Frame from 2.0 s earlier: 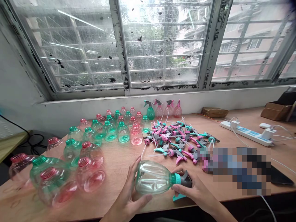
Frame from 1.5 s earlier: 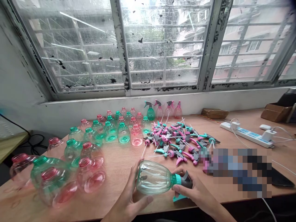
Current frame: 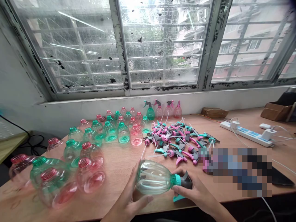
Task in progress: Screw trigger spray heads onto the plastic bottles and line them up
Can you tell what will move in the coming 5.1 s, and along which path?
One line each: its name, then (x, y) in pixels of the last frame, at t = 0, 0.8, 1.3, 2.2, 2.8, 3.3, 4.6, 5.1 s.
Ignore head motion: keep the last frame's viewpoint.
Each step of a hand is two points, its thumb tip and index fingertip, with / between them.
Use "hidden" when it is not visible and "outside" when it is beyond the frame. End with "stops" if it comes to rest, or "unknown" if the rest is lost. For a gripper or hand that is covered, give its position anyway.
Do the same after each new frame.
green plastic bottle: (153, 177) (154, 178) (154, 178) (154, 179) (154, 177) (153, 178) (154, 182) (158, 190)
teal and grey spray head: (184, 183) (184, 183) (184, 183) (184, 183) (184, 182) (183, 183) (184, 185) (186, 189)
left hand: (149, 194)/(141, 161) (147, 189)/(141, 161) (148, 192)/(141, 160) (149, 193)/(143, 161) (146, 191)/(140, 161) (149, 194)/(141, 160) (149, 201)/(140, 160) (153, 208)/(145, 169)
right hand: (173, 186)/(172, 180) (173, 187)/(172, 179) (173, 187)/(173, 176) (173, 188)/(174, 178) (173, 187)/(174, 179) (172, 188)/(173, 182) (174, 187)/(174, 186) (179, 177)/(181, 186)

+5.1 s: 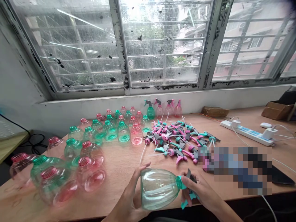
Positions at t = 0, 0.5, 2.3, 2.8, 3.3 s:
green plastic bottle: (158, 189) (164, 198) hidden hidden (184, 111)
teal and grey spray head: (186, 187) (193, 192) hidden hidden (188, 103)
left hand: (153, 206)/(146, 168) (146, 203)/(152, 182) (149, 202)/(148, 167) (156, 209)/(156, 169) (156, 191)/(162, 171)
right hand: (180, 176)/(181, 185) (182, 176)/(188, 195) unknown

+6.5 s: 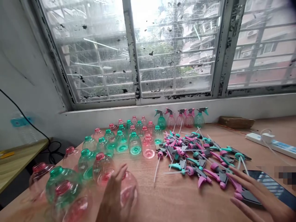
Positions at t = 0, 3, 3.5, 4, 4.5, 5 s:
pink plastic bottle: (125, 188) (172, 197) (175, 205) (177, 208) (179, 203) (178, 204)
pink and grey spray head: (220, 177) hidden (212, 200) (214, 204) (216, 193) (220, 203)
left hand: (129, 185)/(127, 167) (165, 207)/(170, 185) (164, 196)/(162, 178) (168, 201)/(164, 182) outside/(165, 183) (170, 214)/(161, 178)

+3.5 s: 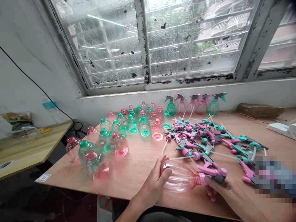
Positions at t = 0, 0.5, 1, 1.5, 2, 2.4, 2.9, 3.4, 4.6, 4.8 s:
pink plastic bottle: (178, 176) (180, 178) (182, 176) (182, 176) (183, 178) stops
pink and grey spray head: (214, 176) (215, 179) (219, 172) (221, 179) (224, 180) (226, 179) (226, 181) (227, 180) (228, 182) (227, 183)
left hand: (169, 168)/(168, 155) (173, 172)/(170, 159) (181, 198)/(171, 160) (174, 181)/(168, 155) (180, 198)/(169, 155) (180, 191)/(171, 155) (180, 197)/(166, 153) (180, 197)/(167, 153) (179, 197)/(166, 154) (173, 184)/(167, 158)
right hand: (204, 178)/(209, 198) (207, 178)/(208, 196) (209, 169)/(206, 172) (204, 180)/(204, 182) (207, 183)/(208, 179) (209, 179)/(209, 177) (208, 181)/(209, 179) (210, 179)/(209, 178) (209, 182)/(209, 183) (208, 183)/(210, 191)

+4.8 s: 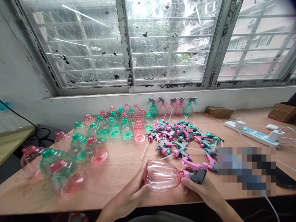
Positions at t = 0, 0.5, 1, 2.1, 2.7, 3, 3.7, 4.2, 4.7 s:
left hand: (151, 184)/(147, 160) (155, 194)/(146, 155) (153, 199)/(146, 157) (154, 194)/(147, 158) (155, 192)/(145, 155) (151, 185)/(148, 156) (155, 195)/(148, 157) (154, 191)/(147, 157) (156, 197)/(147, 156)
right hand: (181, 177)/(184, 184) (182, 173)/(182, 174) (182, 174)/(184, 173) (182, 174)/(182, 176) (183, 175)/(186, 188) (180, 176)/(183, 187) (181, 176)/(183, 184) (179, 178)/(184, 192) (180, 178)/(186, 193)

